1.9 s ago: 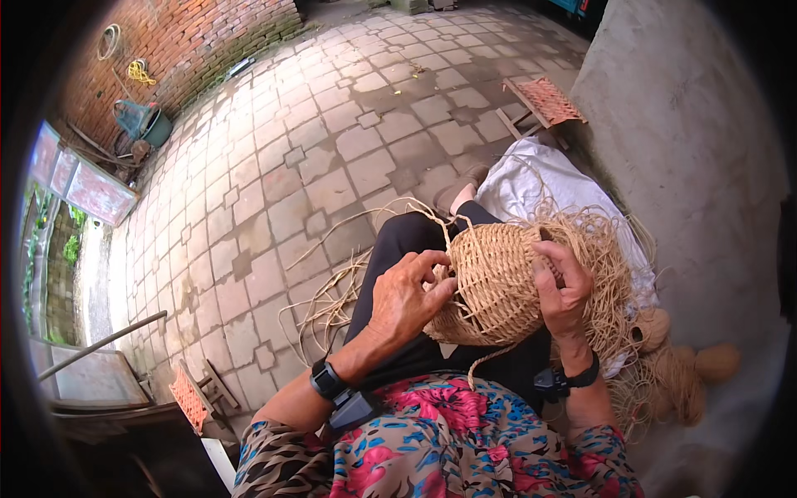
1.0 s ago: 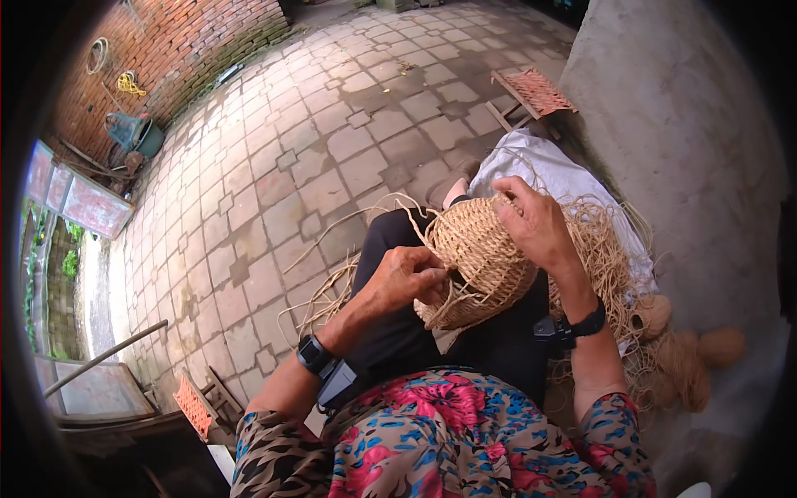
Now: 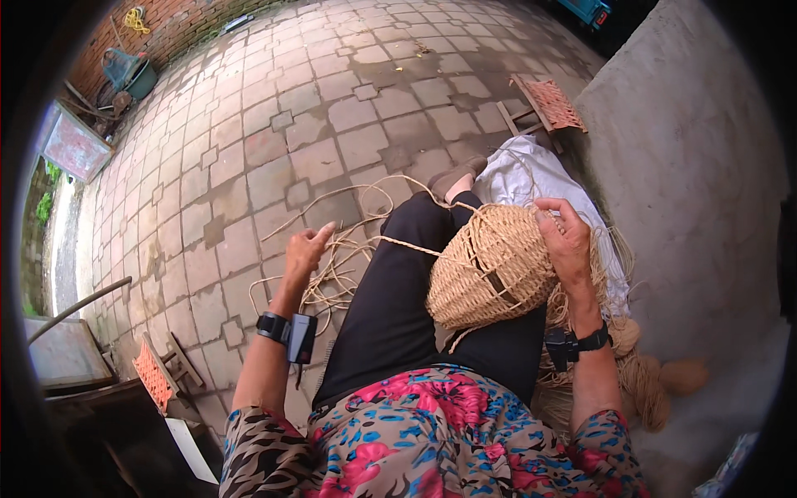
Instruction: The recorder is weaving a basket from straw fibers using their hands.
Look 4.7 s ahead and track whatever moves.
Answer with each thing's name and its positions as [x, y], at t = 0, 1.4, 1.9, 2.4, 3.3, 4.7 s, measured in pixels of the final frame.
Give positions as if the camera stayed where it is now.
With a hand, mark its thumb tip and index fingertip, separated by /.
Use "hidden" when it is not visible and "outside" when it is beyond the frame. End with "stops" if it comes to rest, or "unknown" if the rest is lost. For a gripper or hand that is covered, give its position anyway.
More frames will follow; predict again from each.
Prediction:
woven straw basket: [492, 266] [500, 266] [509, 265] [494, 268] stops
twisted straw weaving strand: [396, 242] [427, 260] [451, 296] [489, 302] [371, 249] [469, 247]
left hand: [333, 225]/[325, 244] [470, 248]/[467, 244] [468, 252]/[462, 241] [481, 267]/[470, 271] [301, 218]/[301, 231] [446, 238]/[434, 241]
right hand: [540, 216]/[538, 205] [547, 233]/[546, 219] [548, 234]/[547, 220] [520, 200]/[520, 196] [528, 207]/[528, 201] [523, 201]/[521, 203]

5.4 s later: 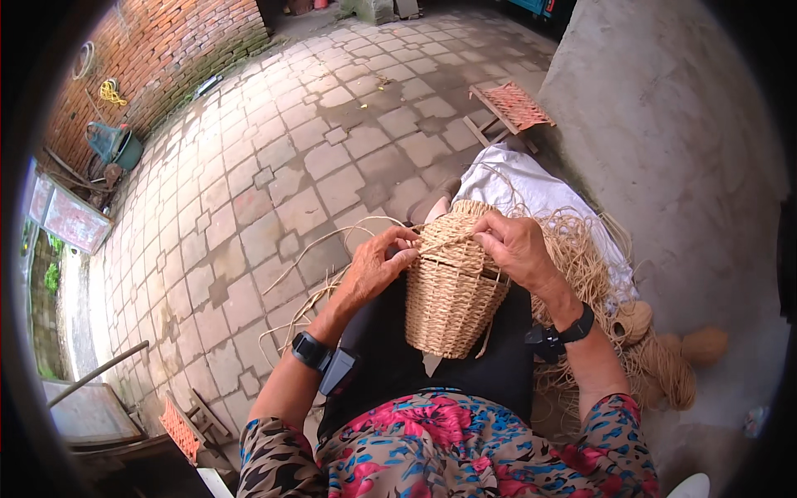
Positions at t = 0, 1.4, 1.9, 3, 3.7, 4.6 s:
woven straw basket: [457, 281] [466, 291] [470, 293] [468, 283] [459, 289] [467, 289]
twisted straw weaving strand: [446, 242] [383, 253] [382, 250] [364, 259] [374, 274] [449, 322]
left hand: [415, 252]/[414, 241] [345, 220]/[362, 212] [415, 267]/[419, 274] [432, 286]/[429, 280] [341, 252]/[335, 256] [420, 281]/[418, 277]
right hand: [478, 236]/[479, 223] [504, 221]/[499, 217] [516, 232]/[511, 223] [491, 227]/[488, 217] [497, 224]/[490, 215] [501, 223]/[495, 218]

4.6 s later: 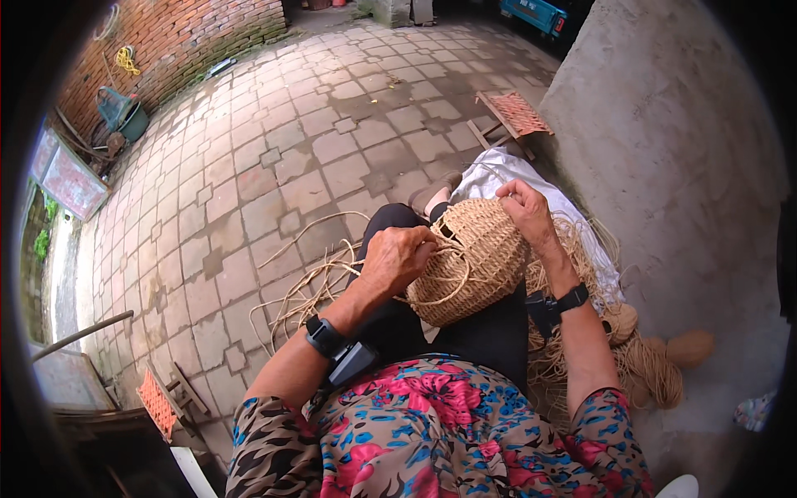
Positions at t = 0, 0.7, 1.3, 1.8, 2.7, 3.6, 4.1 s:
twisted straw weaving strand: [456, 284] [453, 289] [402, 289] [432, 295] stops
left hand: [431, 242]/[429, 241] [426, 239]/[430, 252] [380, 219]/[393, 225] [418, 243]/[420, 245] [438, 228]/[449, 217] [442, 227]/[441, 230] [441, 231]/[437, 228]
right hand: [505, 200]/[500, 196] [504, 203]/[501, 198] [505, 204]/[501, 199] [508, 206]/[504, 202] [473, 209]/[481, 209] [501, 196]/[505, 194] [503, 199]/[506, 197]

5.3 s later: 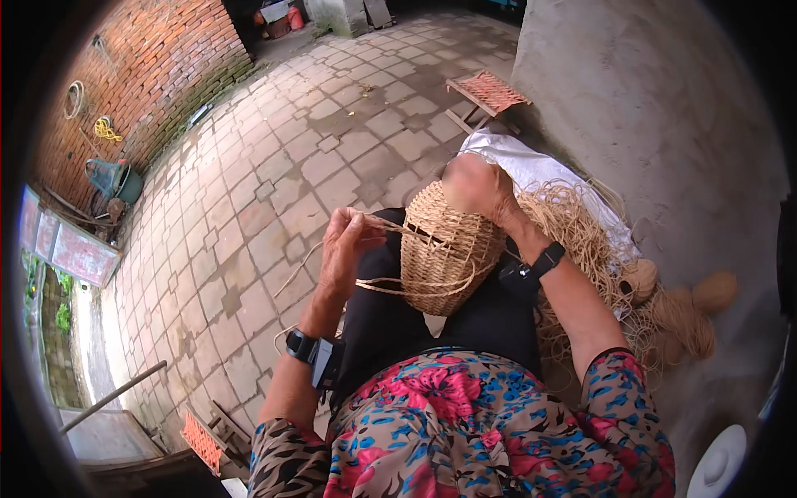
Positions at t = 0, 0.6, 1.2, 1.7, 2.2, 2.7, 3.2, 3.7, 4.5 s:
twisted straw weaving strand: [386, 289] [369, 226] [415, 296] [417, 296] [360, 228] [385, 242] [345, 226] [470, 276] [331, 250]
left hand: [362, 215]/[366, 219] [330, 213]/[325, 210] [408, 244]/[408, 237] [403, 242]/[399, 240] [308, 213]/[302, 213] [377, 243]/[378, 229] [280, 216]/[275, 219] [399, 250]/[402, 238] [161, 288]/[152, 279]

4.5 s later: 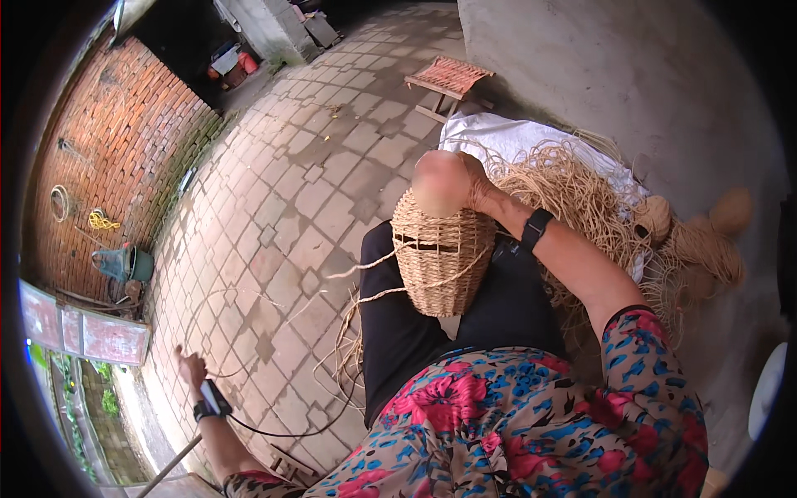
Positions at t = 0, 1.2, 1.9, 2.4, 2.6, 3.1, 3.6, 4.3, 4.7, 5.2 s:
twisted straw weaving strand: [342, 274] [396, 289] [353, 286] [336, 327] [392, 302] [387, 294] [453, 296] [466, 307] stops
left hand: [192, 351]/[182, 344] [389, 241]/[388, 254] [270, 282]/[265, 262] [299, 291]/[302, 274] [391, 239]/[390, 241] [412, 246]/[407, 244] [433, 265]/[426, 266] [377, 264]/[385, 266] [412, 247]/[412, 247] [410, 243]/[404, 237]
right hand: [425, 177]/[423, 168] [426, 173]/[430, 151] [433, 173]/[436, 166] [430, 175]/[433, 167] [437, 174]/[439, 169] [439, 180]/[438, 169] [430, 185]/[429, 171] [437, 188]/[437, 180] stops

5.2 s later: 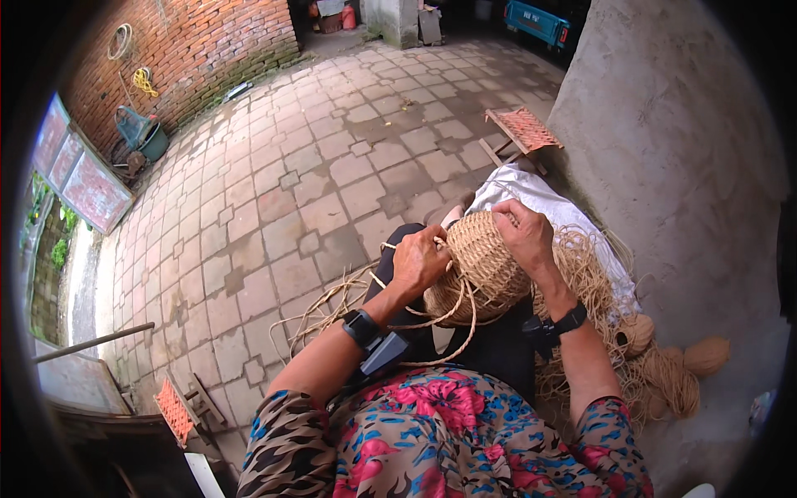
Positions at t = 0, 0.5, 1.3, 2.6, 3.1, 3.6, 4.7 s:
woven straw basket: [479, 266] [477, 271] [473, 276] [460, 277] [470, 269] [471, 268] [464, 271]
twisted straw weaving strand: [472, 326] [505, 349] [421, 355] [358, 238] [463, 266] [477, 274] [421, 249]
left hand: [445, 248]/[441, 241] [460, 257]/[456, 263] [351, 229]/[349, 217] [308, 219]/[303, 222] [465, 234]/[468, 220] [461, 237]/[468, 221] [415, 251]/[412, 260]
right hand: [496, 215]/[497, 211] [493, 205]/[493, 194] [493, 212]/[495, 203] [478, 207]/[477, 198] [504, 271]/[522, 275] [525, 291]/[533, 285] [473, 195]/[482, 201]

